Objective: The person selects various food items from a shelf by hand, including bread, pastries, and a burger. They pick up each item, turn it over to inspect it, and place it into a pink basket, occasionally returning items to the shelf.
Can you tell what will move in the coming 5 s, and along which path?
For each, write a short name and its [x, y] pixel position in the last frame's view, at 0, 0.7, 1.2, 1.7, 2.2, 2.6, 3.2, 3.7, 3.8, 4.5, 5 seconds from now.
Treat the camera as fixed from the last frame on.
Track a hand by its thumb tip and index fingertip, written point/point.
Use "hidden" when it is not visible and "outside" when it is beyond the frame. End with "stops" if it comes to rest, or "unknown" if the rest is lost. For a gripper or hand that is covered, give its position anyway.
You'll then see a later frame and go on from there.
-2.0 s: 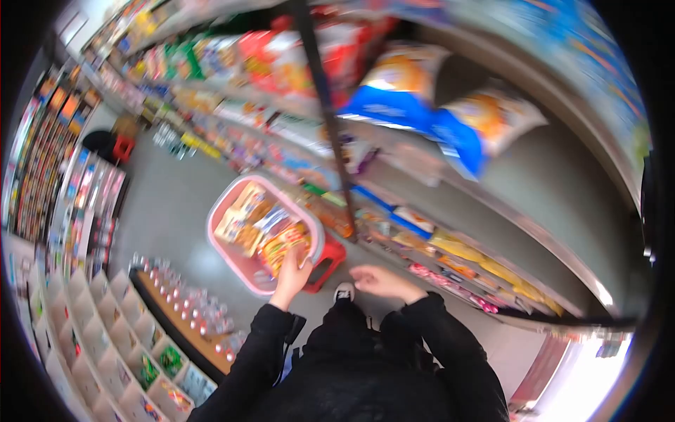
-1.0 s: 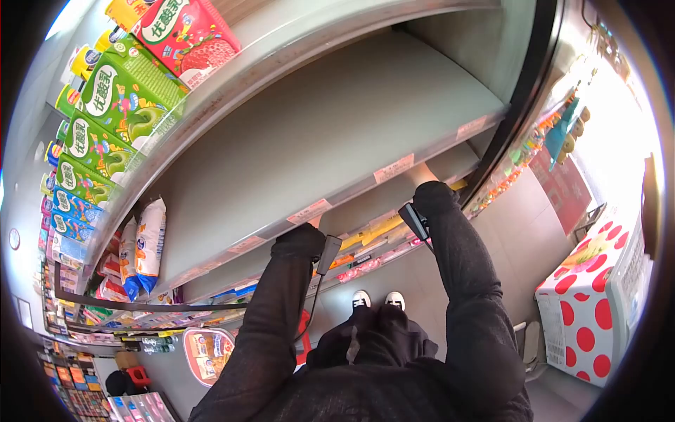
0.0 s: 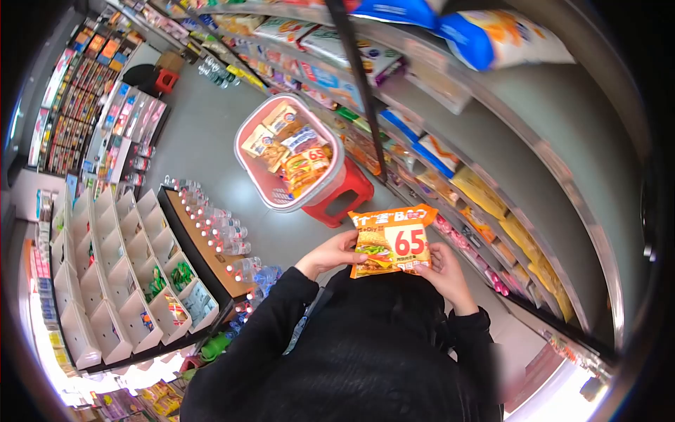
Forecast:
orange burger packet marked 65: [391, 242] [283, 142] [289, 143] stops
left hand: [368, 258]/[375, 234] [269, 150]/[273, 146] [275, 171]/[270, 160] [414, 284]/[423, 267] [457, 347]/[467, 332] [489, 320]/[495, 306] [523, 309]/[533, 289] [532, 306]/[542, 291] [544, 304]/[554, 292] [569, 302]/[569, 295] [575, 297]/[575, 289]
right hand: [418, 266]/[425, 250] [293, 139]/[295, 130] [347, 221]/[350, 213] [433, 349]/[441, 338] [440, 386]/[446, 378] [471, 370]/[475, 363] [538, 332]/[547, 321] [540, 330]/[551, 320] [549, 324]/[561, 315] [569, 298]/[573, 295] [577, 313]/[582, 311]

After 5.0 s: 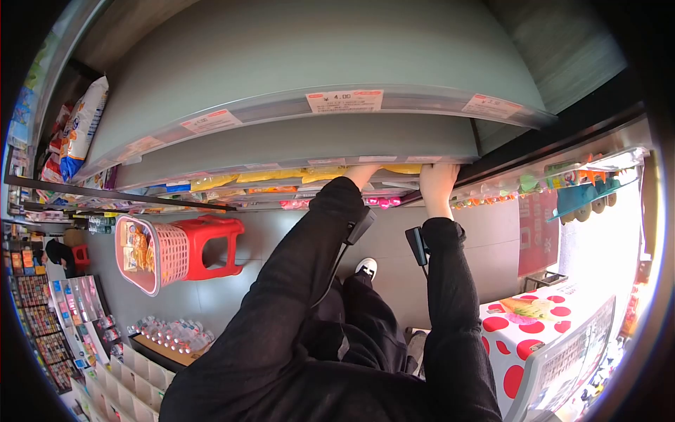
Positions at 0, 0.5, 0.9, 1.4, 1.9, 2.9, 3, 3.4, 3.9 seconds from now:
yellow bread packet: [403, 169] [402, 193] [354, 263] [219, 299] [131, 271] [139, 271] stops
left hand: [400, 148]/[398, 140] [381, 172]/[381, 159] [313, 281]/[322, 237] [197, 326]/[200, 299] [129, 288]/[132, 279] [132, 266]/[129, 257] [147, 259]/[146, 250] [228, 266]/[234, 250] [302, 222]/[302, 196]
right hand: [429, 157]/[438, 147] [411, 224]/[433, 205] [386, 299]/[399, 271] [230, 311]/[230, 289] [125, 270]/[128, 259] [146, 268]/[147, 259] [165, 267]/[166, 255] [294, 308]/[299, 292] [359, 256]/[369, 234]

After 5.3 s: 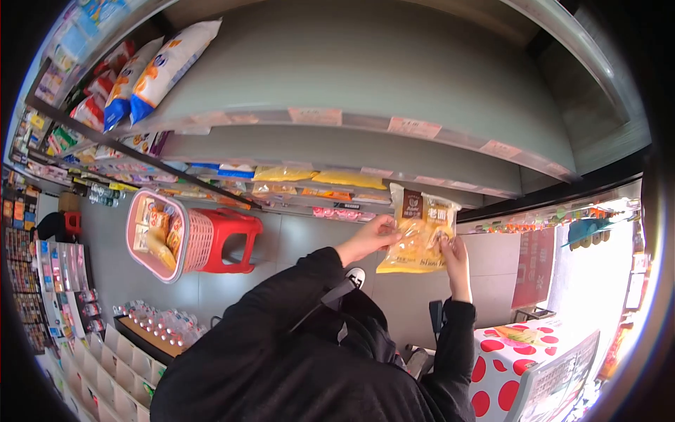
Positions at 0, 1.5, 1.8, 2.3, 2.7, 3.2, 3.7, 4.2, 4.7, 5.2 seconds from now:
yellow bread packet: [419, 230] [160, 222] stops
yellow bread packet: [349, 179] [349, 179] [349, 179] [349, 179] [349, 179] [349, 179] [364, 184] [367, 194] [251, 234] [135, 225]
left hand: [400, 236]/[397, 230] [147, 234]/[146, 235] [142, 240]/[137, 235] [189, 258]/[196, 246] [252, 216]/[259, 204] [269, 179]/[270, 169] [347, 184]/[345, 182] [345, 193]/[338, 185] [219, 248]/[229, 225] [122, 247]/[123, 238]
right hand: [443, 243]/[445, 235] [162, 226]/[165, 221] [166, 238]/[169, 231] [241, 255]/[244, 251] [303, 232]/[304, 225] [341, 189]/[348, 176] [380, 178]/[385, 174] [388, 196]/[397, 187] [272, 263]/[282, 242] [131, 219]/[131, 211]

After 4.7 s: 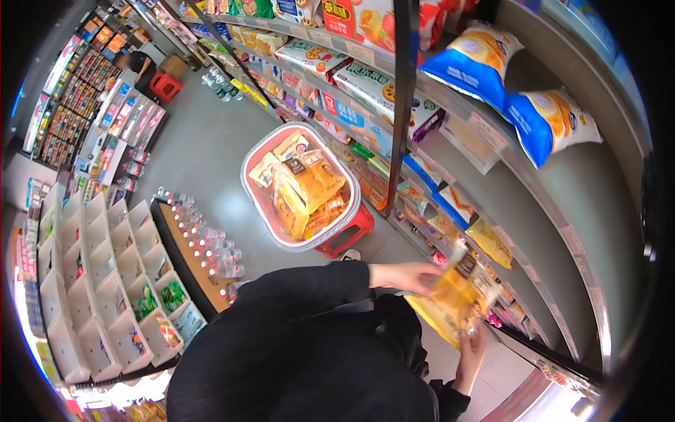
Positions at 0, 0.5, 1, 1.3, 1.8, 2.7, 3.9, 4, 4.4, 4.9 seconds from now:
yellow bread packet: [457, 295] [288, 166] [274, 159] stops
white and blue pastry packet: [456, 206] [456, 206] [456, 206] [456, 206] [456, 216] [398, 216] [273, 203] stops
left hand: [432, 296]/[443, 273] [259, 182]/[263, 170] [248, 172]/[250, 168] [294, 183]/[299, 173] [447, 210]/[447, 199] [372, 229]/[372, 211] [280, 230]/[283, 213] [308, 248]/[314, 229] [406, 346]/[420, 331] [409, 358]/[417, 344]
right hand: [462, 334]/[477, 319] [304, 166]/[306, 154] [306, 182]/[309, 168] [385, 255]/[387, 247] [463, 225]/[474, 219] [392, 242]/[411, 220] [322, 254]/[324, 238] [353, 279]/[358, 263] [430, 378]/[438, 368] [420, 379]/[427, 370]

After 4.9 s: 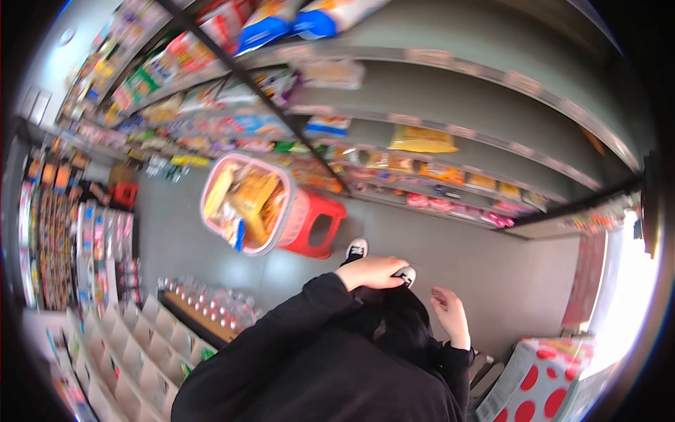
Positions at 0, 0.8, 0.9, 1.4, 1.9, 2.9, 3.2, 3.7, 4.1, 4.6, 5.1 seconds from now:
yellow bread packet: [219, 190] [223, 190] [226, 194] [212, 187] [319, 215] [498, 220] [490, 179] [487, 170] [486, 165] [478, 159] [478, 159]
left hand: [400, 283]/[404, 267] [207, 203]/[203, 208] [207, 204]/[208, 211] [202, 201]/[209, 198] [290, 236]/[290, 203] [481, 223]/[485, 205] [476, 170]/[478, 158] [485, 175]/[478, 164] [480, 175]/[477, 150] [314, 200]/[314, 193] [245, 202]/[243, 205]
right hand: [434, 302]/[435, 289] [248, 195]/[253, 181] [234, 187]/[242, 175] [211, 183]/[222, 174] [331, 255]/[340, 234] [514, 256]/[514, 245] [511, 200]/[515, 187] [505, 166]/[506, 162] [500, 174]/[502, 161] [430, 197]/[424, 174] [260, 191]/[261, 177]

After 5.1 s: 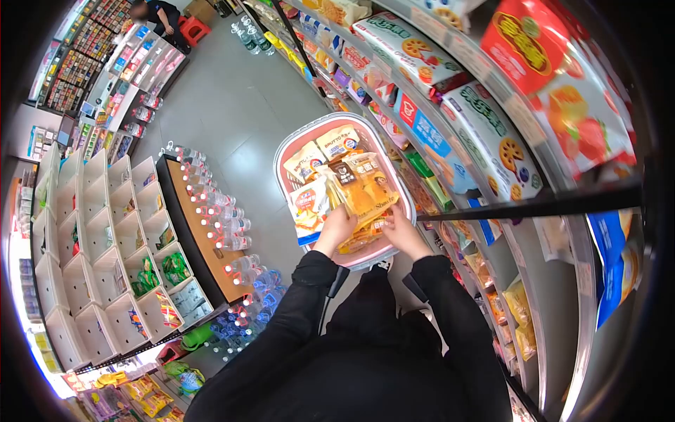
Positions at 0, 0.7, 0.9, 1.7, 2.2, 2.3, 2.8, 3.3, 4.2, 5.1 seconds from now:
yellow bread packet: [363, 186] [355, 196] [359, 238] [504, 405] [531, 391] [534, 387] [529, 372] stops
white and blue pastry packet: [309, 211] [309, 211] [309, 211] [309, 211] [309, 211] [309, 211] [309, 211] [309, 211] [377, 256] [501, 271]
left hand: [354, 215]/[346, 210] [342, 207]/[342, 208] [323, 239]/[323, 242] [491, 385]/[490, 383] [522, 384]/[537, 370] [521, 383]/[535, 371] [463, 341]/[470, 332] [283, 218]/[280, 208] [346, 263]/[348, 251] [499, 264]/[503, 250]
right hand: [383, 226]/[391, 204] [395, 237]/[405, 209] [413, 261]/[429, 237] [488, 413]/[489, 404] [531, 386]/[534, 380] [537, 380]/[539, 374] [522, 379]/[531, 377] [377, 275]/[377, 261] [384, 288]/[389, 282] [506, 272]/[508, 262]

